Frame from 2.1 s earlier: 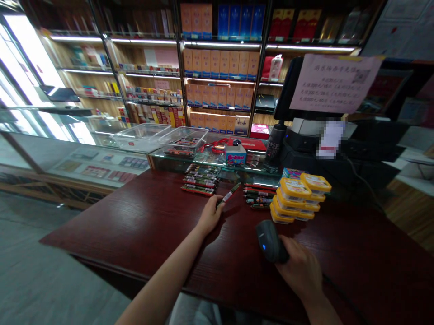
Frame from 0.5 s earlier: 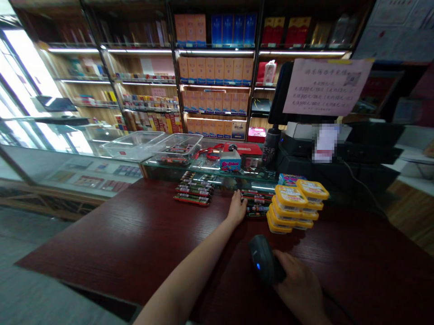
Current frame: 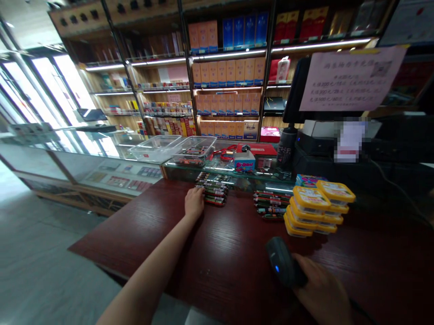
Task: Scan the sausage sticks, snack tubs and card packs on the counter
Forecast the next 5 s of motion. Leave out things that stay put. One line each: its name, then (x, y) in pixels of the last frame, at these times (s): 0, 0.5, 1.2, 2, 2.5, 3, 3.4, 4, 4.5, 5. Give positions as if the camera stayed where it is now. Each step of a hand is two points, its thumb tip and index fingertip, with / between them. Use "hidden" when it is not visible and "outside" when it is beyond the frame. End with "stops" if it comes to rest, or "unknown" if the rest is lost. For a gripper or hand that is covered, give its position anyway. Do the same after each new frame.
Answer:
dark gray barcode scanner: (283, 263) (284, 262) (281, 259) (280, 254) (281, 255) (279, 258) (278, 258) (279, 259) stops
green wrapped sausage stick: hidden (212, 191) (232, 208) (233, 211) (233, 209) (266, 202) (269, 203) hidden hidden hidden
left hand: (203, 196)/(207, 190) (204, 195)/(208, 189) (226, 216)/(226, 209) (227, 219)/(228, 215) (226, 219)/(229, 213) (254, 207)/(259, 202) (260, 207)/(260, 197) (248, 208)/(252, 205) (200, 205)/(204, 197) (206, 209)/(210, 205)
right hand: (299, 275)/(290, 259) (298, 274)/(290, 259) (298, 274)/(287, 259) (276, 269)/(275, 254) (291, 269)/(286, 254) (294, 271)/(285, 256) (294, 271)/(285, 255) (294, 272)/(285, 257) stops

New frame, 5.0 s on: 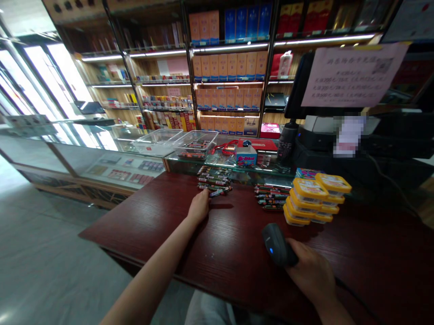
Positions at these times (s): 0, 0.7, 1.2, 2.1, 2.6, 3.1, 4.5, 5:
orange-red wrapped sausage stick: (218, 192) (240, 190) (237, 192) (240, 194) (246, 197) (273, 193) hidden hidden
green wrapped sausage stick: hidden (212, 188) (212, 188) (212, 188) (212, 188) (212, 188) (214, 192) (229, 192)
left hand: (209, 199)/(212, 196) (234, 202)/(235, 193) (231, 205)/(233, 199) (231, 205)/(234, 202) (237, 204)/(240, 201) (269, 199)/(272, 194) (209, 192)/(210, 189) (229, 203)/(227, 196)
right hand: (291, 255)/(284, 245) (292, 259)/(283, 247) (277, 260)/(274, 244) (278, 261)/(272, 249) (288, 252)/(283, 241) (292, 254)/(284, 241) (292, 253)/(284, 243) (292, 256)/(284, 245)

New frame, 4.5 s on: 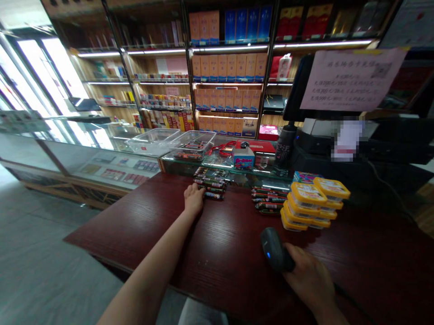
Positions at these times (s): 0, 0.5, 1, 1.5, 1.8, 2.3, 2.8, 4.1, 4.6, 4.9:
dark gray barcode scanner: (275, 250) (275, 253) (266, 253) (266, 254) (271, 249) (273, 250) stops
green wrapped sausage stick: (210, 195) (225, 196) (231, 204) (230, 204) (230, 203) (244, 197) (268, 186) hidden hidden hidden
dark green wrapped sausage stick: hidden hidden hidden hidden hidden hidden hidden (214, 182) (214, 186) (226, 202)
left hand: (204, 196)/(206, 192) (224, 207)/(224, 200) (225, 212)/(228, 208) (225, 211)/(226, 206) (225, 212)/(226, 207) (237, 204)/(240, 199) (261, 188)/(262, 184) (207, 188)/(211, 180) (212, 187)/(214, 182) (222, 207)/(224, 199)
right hand: (289, 261)/(281, 250) (289, 264)/(280, 253) (262, 268)/(259, 252) (260, 270)/(257, 256) (278, 264)/(276, 255) (287, 264)/(278, 251) stops

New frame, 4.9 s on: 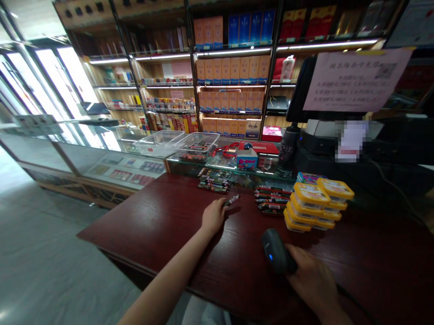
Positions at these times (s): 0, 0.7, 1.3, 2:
dark gray barcode scanner: (277, 251) (272, 244) (274, 244) (276, 253)
dark green wrapped sausage stick: (230, 201) (232, 203) (231, 201) (262, 188)
left hand: (226, 206)/(227, 199) (228, 211)/(228, 206) (225, 212)/(227, 204) (256, 194)/(258, 189)
right hand: (293, 264)/(282, 251) (269, 259)/(268, 246) (280, 258)/(277, 247) (290, 265)/(280, 250)

